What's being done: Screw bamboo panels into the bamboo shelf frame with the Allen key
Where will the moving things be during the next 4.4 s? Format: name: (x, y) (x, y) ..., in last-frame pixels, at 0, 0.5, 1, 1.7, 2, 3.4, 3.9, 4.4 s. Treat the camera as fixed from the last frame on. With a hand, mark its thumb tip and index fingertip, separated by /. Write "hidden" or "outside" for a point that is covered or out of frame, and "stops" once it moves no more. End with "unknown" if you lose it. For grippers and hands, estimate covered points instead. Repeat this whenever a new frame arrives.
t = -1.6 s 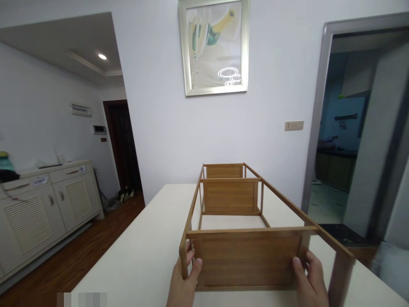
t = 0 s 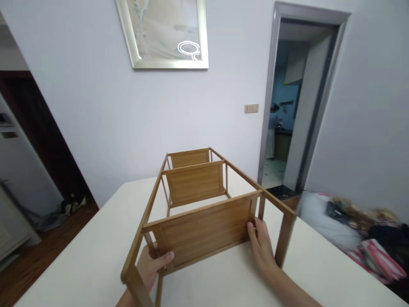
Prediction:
bamboo shelf panel: (206, 232) (206, 234) (213, 228) (214, 228) (210, 222) (207, 216) stops
left hand: (175, 250)/(176, 242) (175, 251)/(175, 241) (175, 249)/(177, 241) (175, 256)/(174, 244) (171, 243)/(172, 233) outside outside unknown
right hand: (251, 222)/(247, 219) (256, 227)/(252, 226) (248, 225)/(249, 227) (246, 224)/(251, 233) (241, 221)/(246, 228) (238, 221)/(240, 220) stops

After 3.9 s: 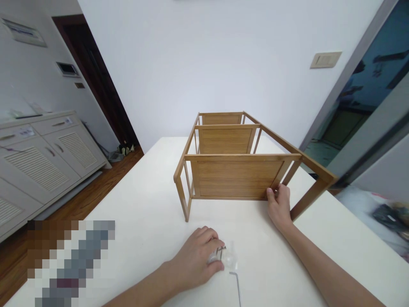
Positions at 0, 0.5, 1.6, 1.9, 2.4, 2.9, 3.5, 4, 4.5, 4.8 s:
bamboo shelf panel: (236, 177) (237, 178) (239, 179) (239, 180) (240, 180) (238, 178) (247, 178) (243, 178) stops
clear plastic bag of screws: (223, 257) (222, 252) hidden hidden (221, 250) (228, 253) (234, 248) (217, 243) hidden hidden
metal Allen key: (238, 287) hidden (243, 250) (243, 250) (243, 250) (243, 250) (243, 250) hidden hidden hidden
small metal screw: hidden hidden hidden hidden hidden hidden hidden (206, 234) (168, 166) (179, 160)

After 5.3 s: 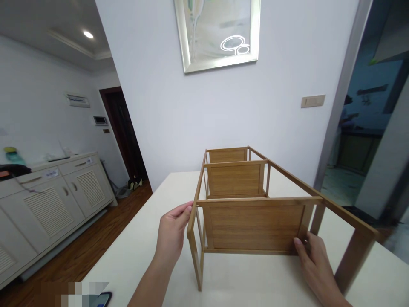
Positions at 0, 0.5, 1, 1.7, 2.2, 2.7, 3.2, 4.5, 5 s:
left hand: (194, 205)/(194, 201) (193, 208)/(194, 204) (192, 205)/(195, 204) (189, 204)/(190, 206) (189, 203)/(191, 208) (190, 204)/(194, 210) (190, 205)/(194, 209) stops
right hand: (296, 237)/(300, 238) (296, 236)/(300, 236) (295, 236)/(300, 238) (292, 234)/(300, 243) (292, 235)/(299, 241) (294, 231)/(305, 220) (288, 240)/(302, 224) (271, 205)/(268, 193) (271, 204)/(267, 192)

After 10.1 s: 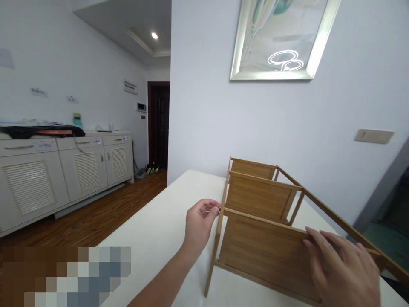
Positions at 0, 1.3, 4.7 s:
left hand: (220, 206)/(219, 204) (220, 206)/(219, 205) (222, 205)/(221, 213)
right hand: (308, 241)/(309, 227) (295, 305)/(291, 286) unknown

